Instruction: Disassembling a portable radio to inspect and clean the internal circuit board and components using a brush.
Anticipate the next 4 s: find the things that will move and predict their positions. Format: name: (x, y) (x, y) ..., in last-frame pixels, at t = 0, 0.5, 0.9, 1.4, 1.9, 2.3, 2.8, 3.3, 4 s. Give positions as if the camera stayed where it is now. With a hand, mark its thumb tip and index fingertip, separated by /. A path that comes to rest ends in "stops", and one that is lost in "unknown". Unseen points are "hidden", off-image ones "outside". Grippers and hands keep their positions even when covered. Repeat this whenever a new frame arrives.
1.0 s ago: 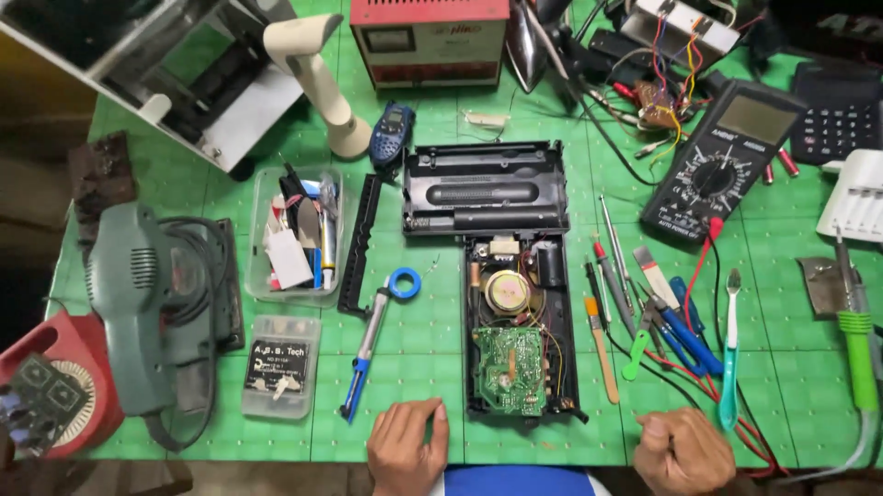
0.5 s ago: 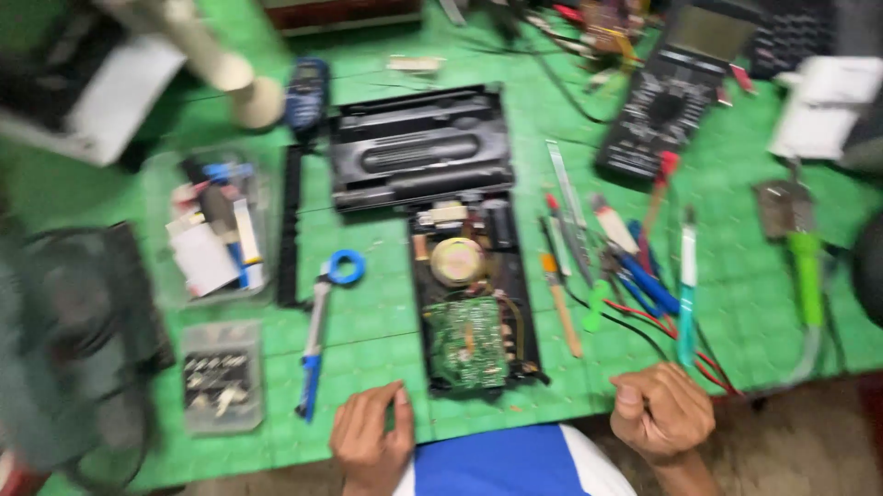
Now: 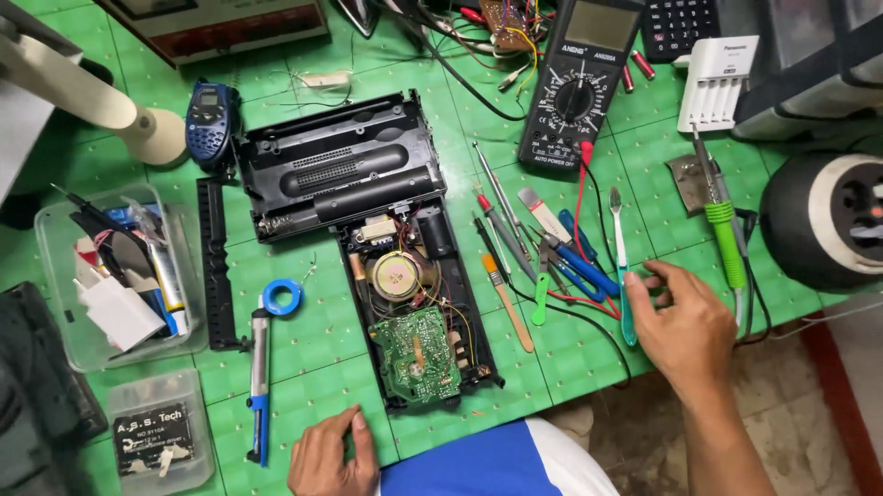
teal and white toothbrush: (622, 269) (637, 254) (643, 251) (632, 244) (621, 244) stops
small green-handled blade tool: (541, 289) (541, 289) (541, 289) (541, 289) (545, 277) (575, 239) (595, 236) stops
right hand: (634, 278)/(648, 265) (636, 265)/(645, 262) (641, 259)/(648, 245) (631, 252)/(645, 235) (536, 289)/(562, 292) (572, 255)/(587, 264) (512, 246)/(522, 225) (506, 240)/(515, 225) (498, 242)/(517, 238)

